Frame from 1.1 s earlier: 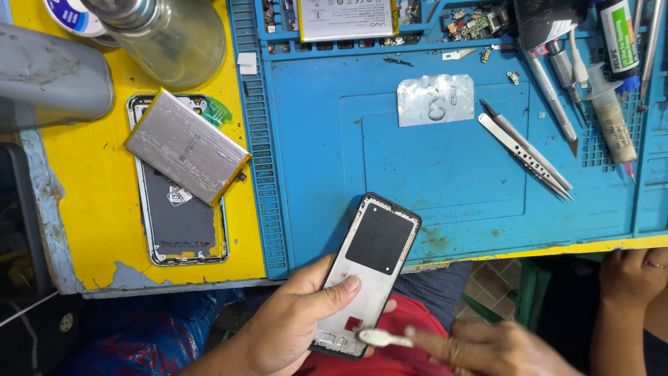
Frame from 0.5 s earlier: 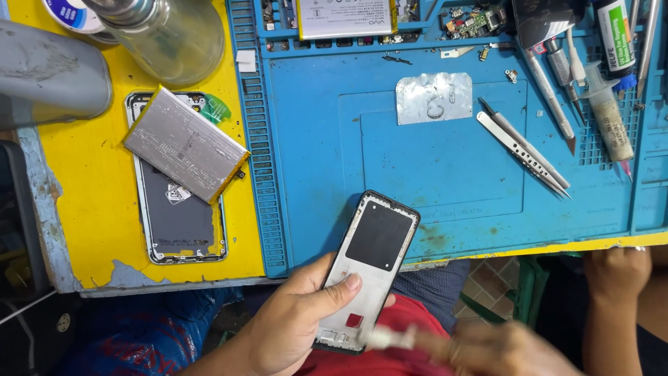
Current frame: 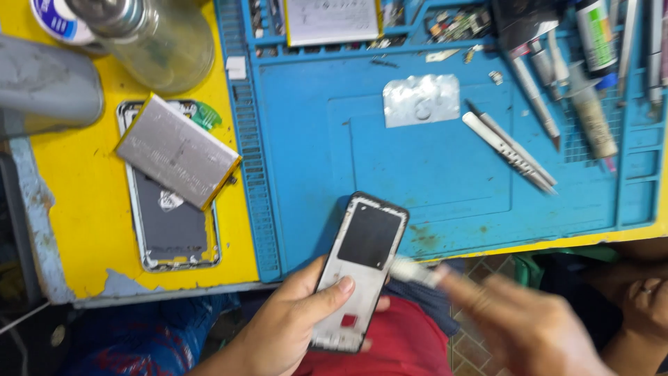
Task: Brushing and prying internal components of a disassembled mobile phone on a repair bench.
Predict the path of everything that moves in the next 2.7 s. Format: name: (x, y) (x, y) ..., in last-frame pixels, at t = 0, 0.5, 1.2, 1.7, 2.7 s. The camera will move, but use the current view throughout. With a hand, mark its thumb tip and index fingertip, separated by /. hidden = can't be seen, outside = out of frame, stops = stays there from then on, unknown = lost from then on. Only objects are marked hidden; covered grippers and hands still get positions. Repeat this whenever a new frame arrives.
phone midframe with black and silver panel: (360, 272) (345, 256) (342, 199) (353, 202) (344, 201)
white and red toothbrush: (430, 278) (511, 166) (574, 129) stops
metal craft knife with dark blade: (511, 143) (511, 143) (445, 183) (403, 208) (431, 161)
left hand: (352, 284)/(372, 261) (325, 257)/(338, 225) (336, 214)/(359, 185) (363, 229)/(344, 174) (345, 232)/(325, 176)
right hand: (470, 315)/(443, 279) (546, 182)/(548, 153) (460, 194)/(434, 177) (398, 266)/(381, 214) (429, 177)/(412, 161)

